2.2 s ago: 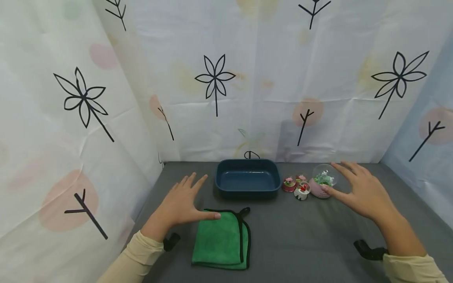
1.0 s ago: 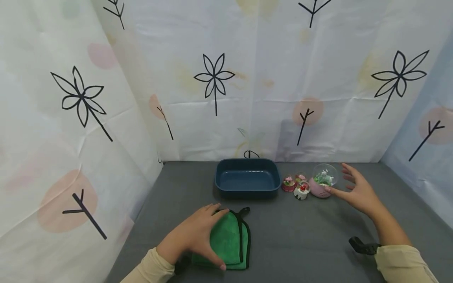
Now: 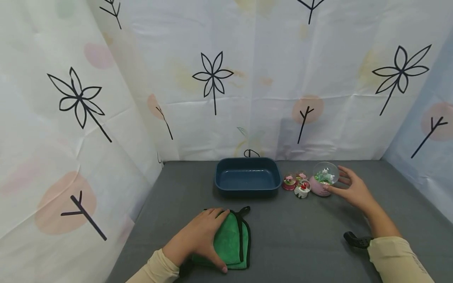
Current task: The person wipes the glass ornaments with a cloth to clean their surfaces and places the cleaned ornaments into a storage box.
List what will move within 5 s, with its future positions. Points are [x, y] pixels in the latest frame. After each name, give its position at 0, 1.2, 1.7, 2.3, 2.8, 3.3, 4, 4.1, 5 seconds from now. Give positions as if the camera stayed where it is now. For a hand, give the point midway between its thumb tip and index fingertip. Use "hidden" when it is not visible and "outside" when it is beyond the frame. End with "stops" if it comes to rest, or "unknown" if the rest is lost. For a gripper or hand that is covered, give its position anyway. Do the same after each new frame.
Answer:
glass snow globe with pink base: [323, 180] [323, 180] [324, 180] [324, 179] [336, 178] [338, 186] [325, 196] [324, 196] [304, 204]
left hand: [229, 237] [229, 238] [229, 239] [228, 237] [229, 237] [230, 233] [230, 234] [230, 234] [230, 227]
right hand: [333, 177] [327, 183] [325, 183] [325, 181] [338, 184] [340, 192] [324, 197] [322, 197] [303, 204]

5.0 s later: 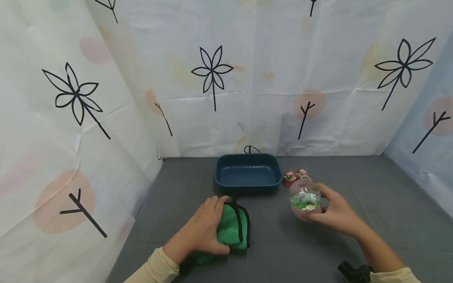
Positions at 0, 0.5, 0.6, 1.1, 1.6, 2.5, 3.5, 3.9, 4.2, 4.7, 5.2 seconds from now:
green cloth with black trim: [227, 230] [240, 214] [243, 215] [242, 220] [240, 211] [237, 208] [230, 201] [227, 199] stops
glass snow globe with pink base: [305, 201] [283, 210] [278, 214] [267, 213] [266, 202] [257, 193] [251, 189] [247, 188] stops
left hand: [230, 224] [241, 209] [245, 209] [256, 212] [254, 198] [249, 192] [243, 190] [239, 186] stops
right hand: [304, 201] [282, 211] [277, 214] [268, 211] [267, 205] [257, 194] [261, 185] [257, 193] stops

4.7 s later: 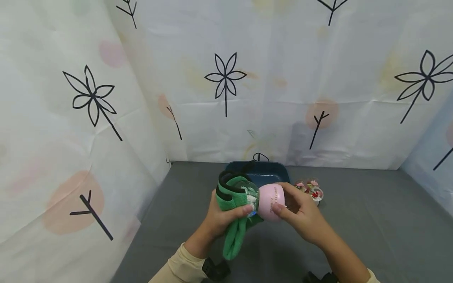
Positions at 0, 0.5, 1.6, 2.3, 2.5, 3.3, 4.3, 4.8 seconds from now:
glass snow globe with pink base: [258, 200] [258, 199] [259, 199] [254, 198] [254, 196] [249, 193] [255, 196] [256, 197]
right hand: [269, 196] [268, 199] [271, 193] [266, 204] [270, 192] [261, 203] [266, 204] [270, 193]

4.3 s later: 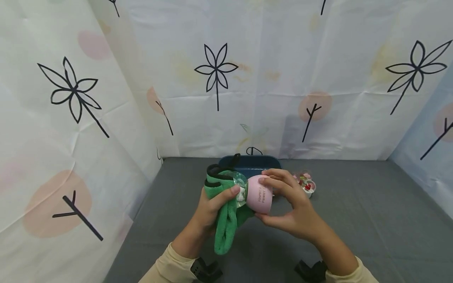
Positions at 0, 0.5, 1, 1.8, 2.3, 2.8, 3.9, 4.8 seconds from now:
green cloth with black trim: [226, 205] [226, 207] [227, 206] [231, 207] [226, 203] [231, 205] [235, 211] [232, 207]
glass snow globe with pink base: [248, 192] [250, 193] [248, 194] [257, 198] [262, 185] [282, 175] [270, 193] [258, 193]
left hand: [238, 187] [241, 188] [241, 187] [243, 186] [234, 188] [238, 193] [247, 194] [241, 185]
right hand: [260, 200] [263, 189] [260, 201] [256, 203] [265, 191] [278, 177] [266, 189] [263, 184]

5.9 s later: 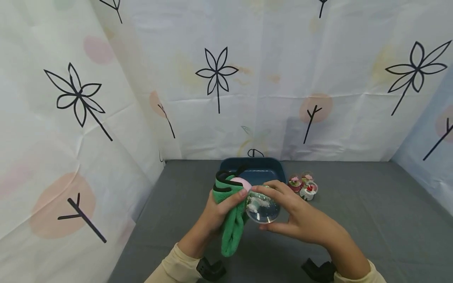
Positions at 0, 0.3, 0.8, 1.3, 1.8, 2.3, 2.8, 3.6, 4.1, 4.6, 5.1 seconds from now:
green cloth with black trim: [232, 209] [229, 206] [230, 205] [229, 207] [228, 207] [223, 202] [217, 198] [227, 211] [227, 209] [226, 208] [229, 212]
glass snow globe with pink base: [256, 200] [253, 196] [252, 194] [251, 198] [252, 201] [247, 197] [249, 195] [255, 198] stops
left hand: [244, 191] [240, 188] [240, 188] [242, 191] [241, 191] [233, 185] [225, 184] [242, 195] [241, 195] [240, 192] [245, 196]
right hand: [256, 210] [259, 199] [256, 190] [253, 199] [251, 208] [250, 200] [254, 203] [259, 200] [260, 195] [260, 204] [262, 200]

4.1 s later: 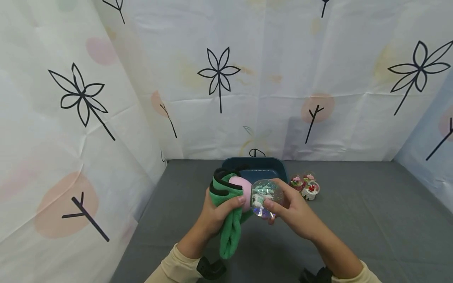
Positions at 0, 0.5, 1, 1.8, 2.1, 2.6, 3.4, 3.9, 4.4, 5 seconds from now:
green cloth with black trim: [229, 208] [228, 207] [231, 211] [229, 209] [228, 207] [231, 211] [226, 203] [214, 194] [207, 190] [205, 189]
glass snow globe with pink base: [258, 197] [256, 196] [258, 195] [257, 195] [255, 194] [259, 197] [273, 180] [276, 163] [255, 167] [238, 173]
left hand: [243, 194] [242, 191] [247, 196] [243, 191] [241, 190] [247, 195] [237, 187] [222, 177] [215, 174] [214, 173]
right hand: [262, 195] [262, 204] [264, 200] [261, 201] [258, 201] [261, 205] [279, 180] [281, 160] [255, 162] [235, 169]

